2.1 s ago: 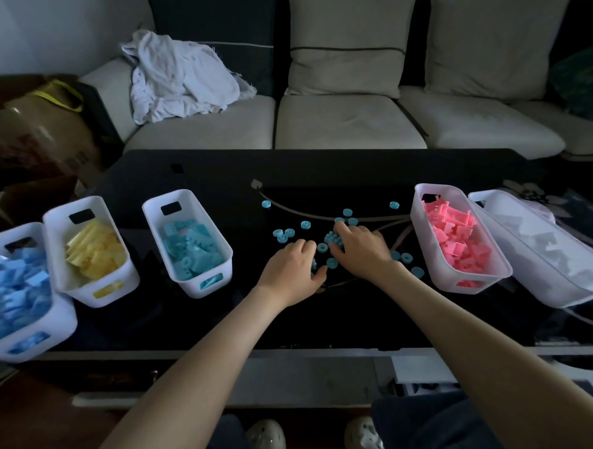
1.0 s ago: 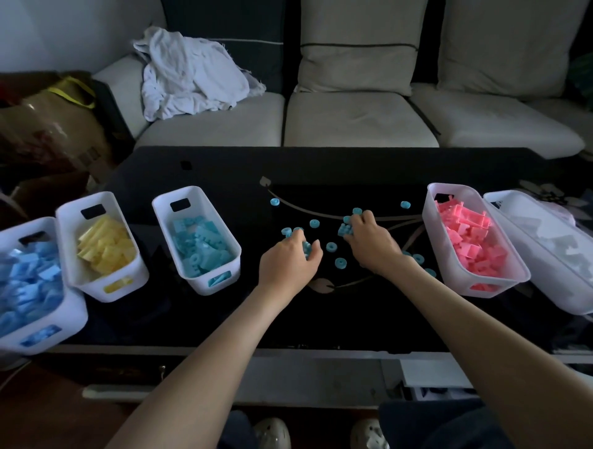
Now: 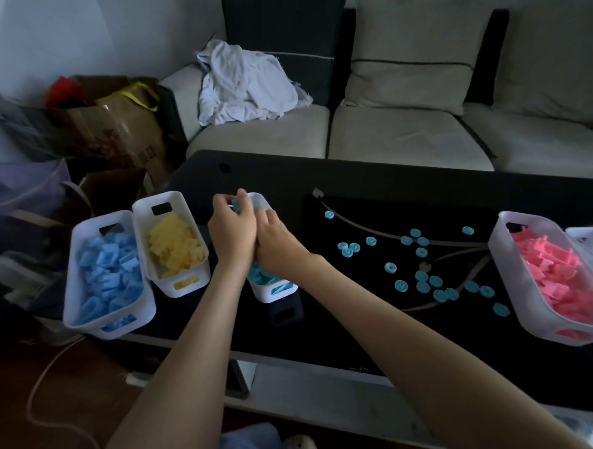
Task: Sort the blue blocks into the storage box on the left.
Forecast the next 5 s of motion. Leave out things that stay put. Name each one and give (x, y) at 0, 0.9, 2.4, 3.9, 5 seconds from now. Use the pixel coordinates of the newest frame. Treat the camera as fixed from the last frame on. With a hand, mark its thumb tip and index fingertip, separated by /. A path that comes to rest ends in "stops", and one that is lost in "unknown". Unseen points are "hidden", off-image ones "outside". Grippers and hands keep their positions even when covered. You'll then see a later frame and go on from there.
handful of round teal blocks: (434, 288) (434, 288) (477, 304) (273, 218) hidden
left hand: (237, 188)/(235, 198) (406, 263)/(392, 223) (407, 273)/(392, 277) (250, 180)/(242, 202) (402, 262)/(381, 231)
right hand: (253, 238)/(251, 210) (422, 274)/(449, 251) (435, 271)/(437, 283) (266, 207)/(263, 225) (422, 275)/(440, 250)

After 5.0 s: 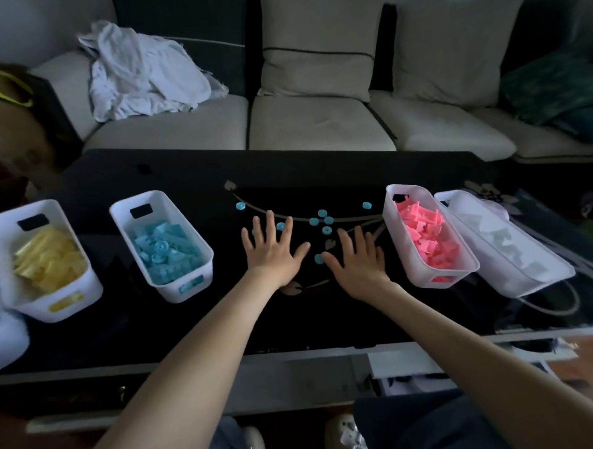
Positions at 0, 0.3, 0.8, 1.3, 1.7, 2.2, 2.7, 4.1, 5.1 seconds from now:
trio of round teal blocks: (274, 228) (269, 228) (271, 233) (272, 231) (274, 214) (143, 196) (129, 208) hidden hidden
cluster of round teal blocks: (322, 220) (322, 220) (323, 219) (319, 226) (316, 230) (246, 197) (163, 217) hidden hidden
left hand: (308, 242)/(288, 216) (290, 222)/(275, 207) (285, 223)/(276, 221) (281, 214)/(278, 228) (281, 193)/(282, 209) (152, 173)/(159, 198) (135, 185)/(144, 203) (304, 221)/(296, 221) (173, 236)/(158, 244)
right hand: (325, 251)/(341, 227) (300, 229)/(313, 204) (303, 216)/(309, 208) (297, 218)/(308, 221) (294, 224)/(303, 220) (227, 187)/(235, 193) (144, 204)/(148, 210) (314, 228)/(314, 222) (277, 258)/(296, 254)

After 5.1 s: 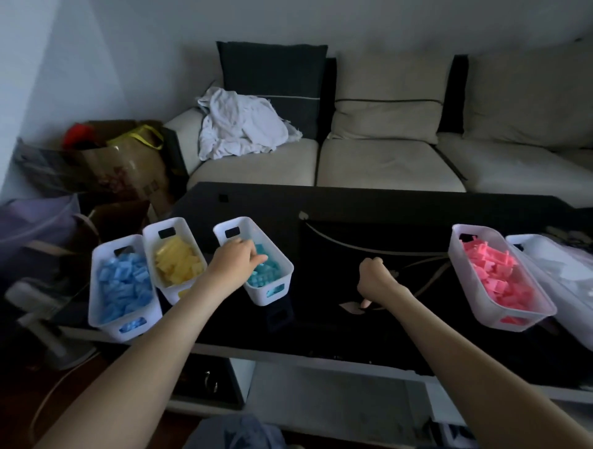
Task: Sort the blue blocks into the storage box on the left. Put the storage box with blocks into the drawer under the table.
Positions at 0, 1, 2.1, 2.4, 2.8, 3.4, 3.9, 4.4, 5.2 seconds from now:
white box of pink blocks: (498, 277) (498, 277) (489, 261) (467, 260) (437, 255) (445, 259) stops
white box of white blocks: (559, 278) (559, 278) (571, 284) (539, 264) (518, 255) (513, 251) (508, 252) (505, 256) (505, 256)
small pink drawstring pouch: (582, 260) (582, 260) (582, 260) (582, 260) (571, 260) (553, 270) (550, 293) (556, 309) (524, 406)
left hand: (264, 251)/(252, 256) (260, 246)/(259, 241) (568, 290)/(569, 287) (544, 272)/(531, 267) (482, 252)/(486, 245) (502, 258)/(524, 247) (515, 269)/(530, 260) (535, 288)/(546, 274) (537, 423)/(517, 411)
right hand: (345, 279)/(361, 279) (285, 258)/(283, 251) outside (583, 280)/(584, 272) outside (568, 285)/(570, 279) (549, 276)/(564, 255) (558, 285)/(567, 292) (539, 417)/(512, 393)

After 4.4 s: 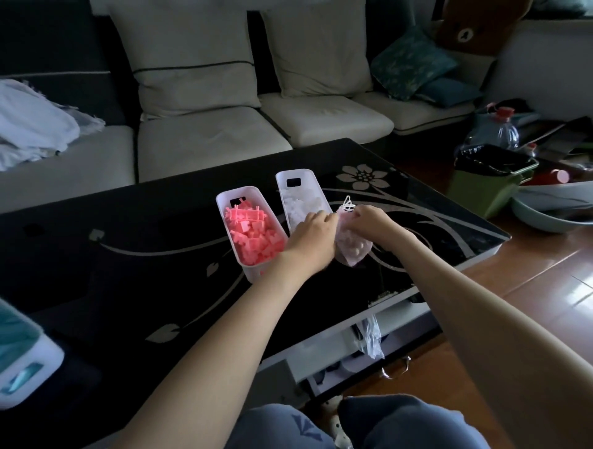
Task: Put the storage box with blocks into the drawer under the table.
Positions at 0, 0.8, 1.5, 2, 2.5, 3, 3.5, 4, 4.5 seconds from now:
white box of teal blocks: (19, 354) (19, 354) (19, 354) (19, 354) (19, 354) (19, 354) (8, 349) (112, 391) (223, 433)
small pink drawstring pouch: (352, 241) (340, 361) (339, 346) (340, 340) (335, 356) stops
left hand: (326, 233)/(332, 217) (336, 367)/(325, 361) (329, 350)/(329, 339) (330, 341)/(325, 343) (307, 360)/(303, 368) (20, 394)/(4, 348) outside outside outside
right hand: (345, 222)/(349, 226) (341, 356)/(322, 343) (340, 335)/(337, 325) (339, 339)/(344, 317) (317, 365)/(311, 354) (102, 400)/(86, 326) (54, 360)/(85, 319) (152, 447)/(133, 437) outside

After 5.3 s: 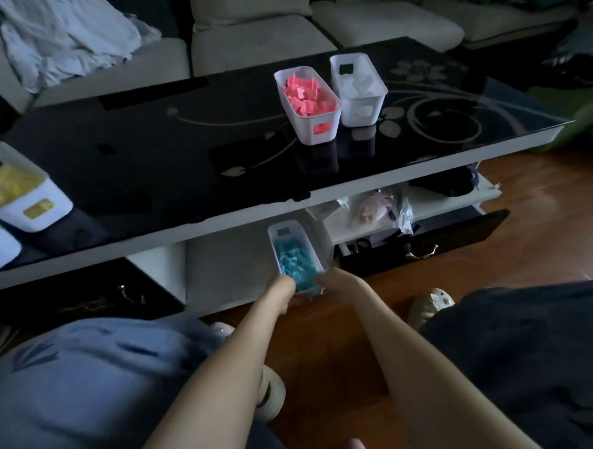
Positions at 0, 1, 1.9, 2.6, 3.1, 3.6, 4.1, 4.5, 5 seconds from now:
white box of teal blocks: (296, 257) (302, 242) stops
white box of pink blocks: (309, 104) (309, 104) (310, 103) (289, 155) (246, 210) (250, 264) (257, 261) (272, 264) (281, 268)
left hand: (289, 273)/(300, 276) (300, 255)/(307, 251) (274, 146)/(278, 150) (284, 172)/(289, 198) (253, 235)/(253, 235) (252, 284)/(255, 290) (267, 287)/(262, 289) (269, 275)/(267, 277) (278, 273)/(271, 272)
right hand: (311, 277)/(315, 274) (308, 262)/(308, 250) (309, 105)/(329, 123) (310, 184)/(307, 183) (310, 251)/(305, 262) (305, 297)/(301, 298) (275, 301)/(270, 298) (275, 284)/(278, 287) (287, 277)/(285, 279)

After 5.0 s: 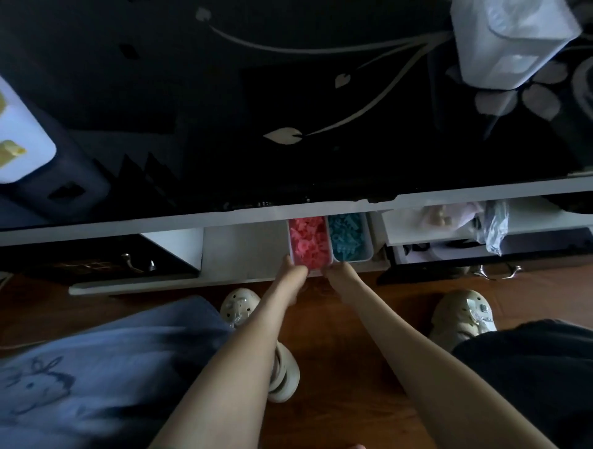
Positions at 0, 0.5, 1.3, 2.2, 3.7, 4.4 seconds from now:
white box of pink blocks: (309, 243) (306, 223) (314, 237) stops
white box of white blocks: (510, 37) (510, 37) (518, 8) (348, 151) (268, 247) (276, 238)
left hand: (311, 261)/(302, 254) (335, 261)/(336, 261) (437, 92)/(437, 89) (418, 176)/(396, 203) (256, 279)/(255, 269) (267, 271)/(257, 261)
right hand: (321, 268)/(317, 268) (348, 255)/(342, 258) (517, 77)/outside (456, 214)/(465, 245) (286, 275)/(287, 260) (291, 262)/(303, 248)

